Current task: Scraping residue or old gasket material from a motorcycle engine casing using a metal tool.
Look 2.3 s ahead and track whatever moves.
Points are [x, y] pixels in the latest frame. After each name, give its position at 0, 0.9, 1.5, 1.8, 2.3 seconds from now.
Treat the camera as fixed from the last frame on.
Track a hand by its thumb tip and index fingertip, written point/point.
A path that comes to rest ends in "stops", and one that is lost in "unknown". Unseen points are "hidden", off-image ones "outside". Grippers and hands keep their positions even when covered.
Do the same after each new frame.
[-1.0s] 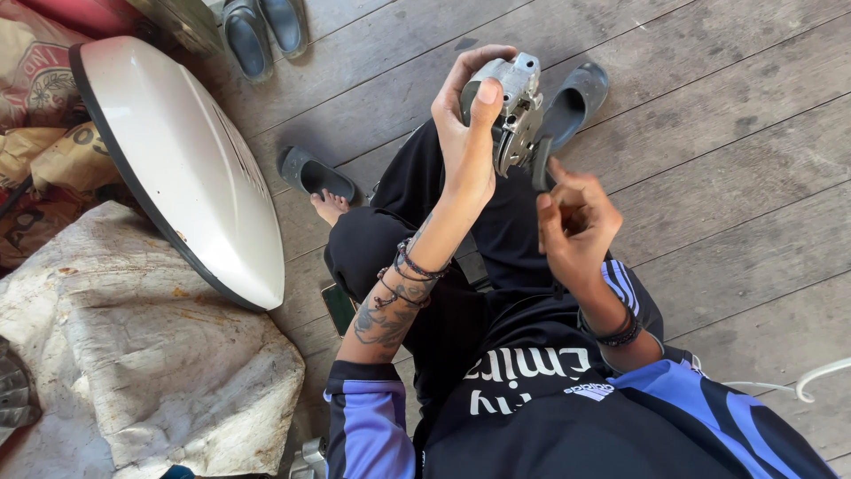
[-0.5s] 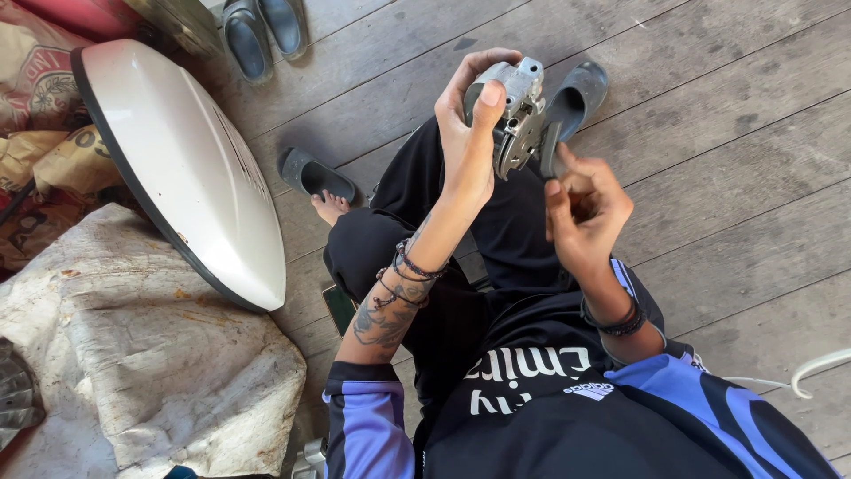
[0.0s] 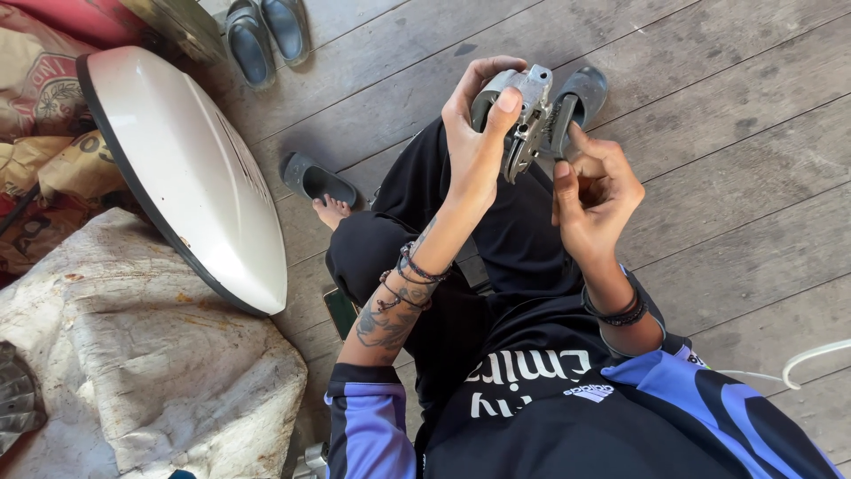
dark gray curved metal tool: [561, 129] [556, 139] [550, 140] [545, 156] [541, 166]
left hand: [516, 91]/[524, 74] [534, 105]/[523, 72] [523, 104]/[517, 71] [519, 102]/[520, 72] [516, 97]/[516, 69]
right hand: [563, 163]/[569, 133] [561, 172]/[564, 144] [554, 174]/[558, 145] [551, 185]/[554, 160] [545, 195]/[549, 170]

